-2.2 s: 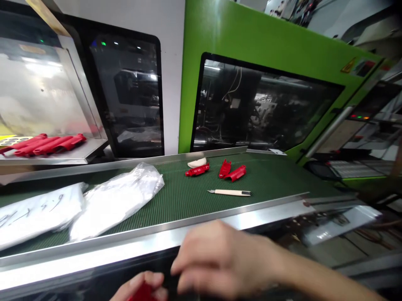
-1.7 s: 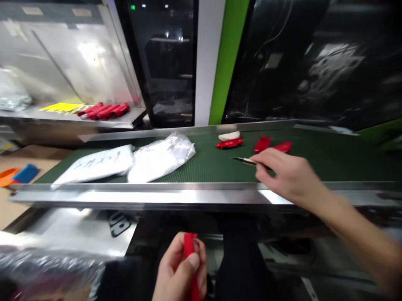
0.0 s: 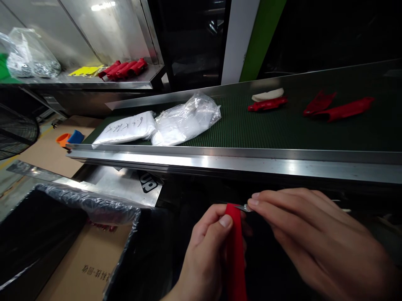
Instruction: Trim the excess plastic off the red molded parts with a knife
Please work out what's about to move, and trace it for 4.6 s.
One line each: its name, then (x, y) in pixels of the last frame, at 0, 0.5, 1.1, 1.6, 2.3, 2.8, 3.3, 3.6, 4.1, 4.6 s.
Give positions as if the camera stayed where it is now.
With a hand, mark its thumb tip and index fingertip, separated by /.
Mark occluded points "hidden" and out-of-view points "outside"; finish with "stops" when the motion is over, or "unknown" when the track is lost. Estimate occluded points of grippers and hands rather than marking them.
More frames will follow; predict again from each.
red molded plastic shell: (236, 253) (235, 253) (228, 248) (219, 231) (224, 235) (226, 251) (226, 252) (228, 255) (223, 259) (233, 265)
craft knife with cream handle: (292, 209) (292, 210) (287, 234) (284, 256) (259, 229) (275, 202) (276, 213) (282, 209) (278, 215) (285, 213)
left hand: (228, 213)/(241, 218) (229, 214)/(242, 220) (220, 203)/(235, 209) (213, 191)/(227, 192) (217, 192)/(230, 199) (245, 226)/(233, 216) (249, 229)/(239, 222) (252, 238)/(242, 228) (246, 239)/(242, 230) (258, 259)/(257, 248)
right hand: (276, 220)/(249, 206) (279, 223)/(250, 208) (269, 253)/(240, 235) (274, 270)/(242, 257) (229, 240)/(237, 193) (260, 210)/(248, 188) (265, 224)/(243, 207) (266, 216)/(245, 199) (270, 231)/(249, 217) (271, 222)/(255, 207)

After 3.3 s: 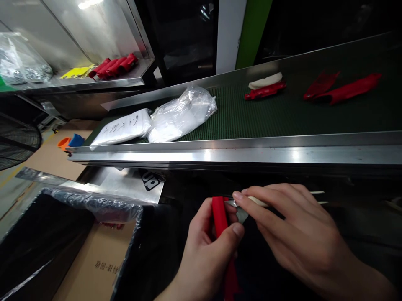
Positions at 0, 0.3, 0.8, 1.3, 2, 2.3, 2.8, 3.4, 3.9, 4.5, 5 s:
red molded plastic shell: (224, 244) (227, 247) (220, 251) (230, 256) (222, 255) (222, 253) (225, 235) (233, 115) (227, 122) stops
red molded plastic shell: (265, 91) (265, 91) (265, 91) (265, 91) (265, 91) (265, 91) (265, 91) (261, 89) (261, 90) (231, 216) (219, 237)
craft knife with cream handle: (270, 203) (277, 198) (272, 205) (278, 202) (279, 206) (283, 206) (296, 195) (309, 86) (315, 103) (311, 228) (273, 197)
left hand: (245, 220)/(236, 214) (248, 229)/(239, 220) (242, 231)/(238, 222) (253, 250)/(253, 239) (237, 237)/(248, 234) (239, 235)/(246, 231) (237, 225)/(239, 224) (238, 119)/(241, 103) (230, 109)/(229, 95) (220, 184)/(252, 184) (214, 204)/(225, 209)
right hand: (263, 214)/(238, 199) (265, 206)/(242, 190) (268, 221)/(244, 208) (269, 212)/(251, 198) (267, 222)/(247, 214) (270, 220)/(246, 212) (283, 196)/(271, 180) (272, 92)/(277, 86) (294, 99)/(279, 96) (287, 211)/(259, 192) (268, 206)/(237, 191)

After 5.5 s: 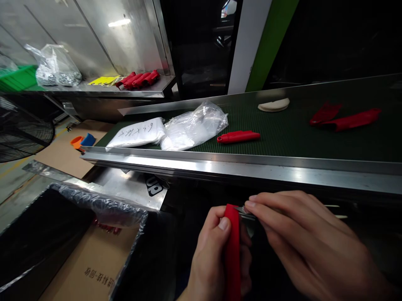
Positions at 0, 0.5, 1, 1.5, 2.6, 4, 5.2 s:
red molded plastic shell: (232, 253) (233, 256) (234, 258) (234, 255) (232, 258) (216, 227) (233, 237)
craft knife with cream handle: (289, 213) (292, 217) (295, 218) (293, 224) (296, 233) hidden (269, 208)
left hand: (222, 216)/(238, 225) (224, 217)/(239, 227) (225, 218)/(238, 228) (226, 213)/(238, 222) (224, 211)/(237, 218) (212, 186)/(222, 193) (255, 230)/(237, 214)
right hand: (273, 223)/(247, 208) (272, 222)/(247, 208) (276, 223)/(251, 210) (274, 231)/(247, 218) (274, 242)/(247, 224) unknown

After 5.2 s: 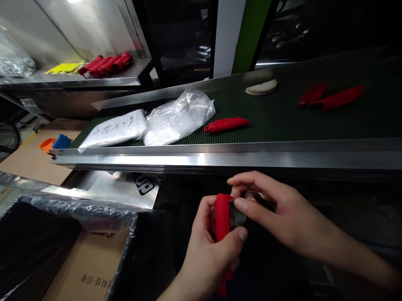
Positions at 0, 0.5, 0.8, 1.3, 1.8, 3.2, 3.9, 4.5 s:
red molded plastic shell: (223, 241) (217, 241) (219, 244) (223, 247) (227, 253) (224, 281) outside (213, 286)
craft knife with cream handle: (261, 201) (270, 199) (272, 201) (277, 206) (284, 198) (287, 206) (312, 194) (286, 235)
left hand: (248, 225)/(229, 209) (240, 222)/(223, 208) (243, 224)/(226, 210) (245, 226)/(228, 213) (250, 240)/(231, 225) (219, 226)/(265, 257) (249, 259)/outside (222, 228)/outside
right hand: (238, 199)/(230, 189) (255, 210)/(235, 196) (256, 213)/(237, 198) (259, 216)/(239, 202) (266, 208)/(248, 195) (281, 234)/(254, 226) (291, 216)/(269, 203) (248, 234)/(237, 210)

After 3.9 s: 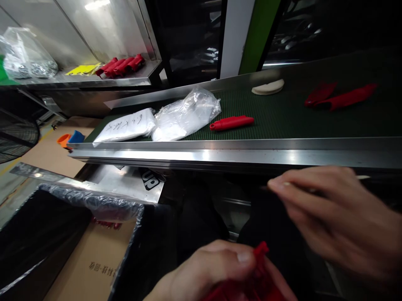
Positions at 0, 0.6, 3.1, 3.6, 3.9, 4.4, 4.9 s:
red molded plastic shell: (250, 283) (214, 265) hidden hidden hidden (170, 202) (187, 205)
craft knife with cream handle: (311, 185) (285, 222) (282, 124) (284, 130) stops
small clear plastic bag: hidden hidden hidden hidden (183, 124) (178, 131) (200, 192)
left hand: (248, 240)/(287, 292) (223, 216)/(250, 293) unknown
right hand: (289, 204)/(268, 190) (248, 220)/(237, 197) (258, 119)/(247, 121) (186, 130)/(187, 126) (188, 126)/(190, 123) (188, 130)/(180, 127) (215, 186)/(207, 178)

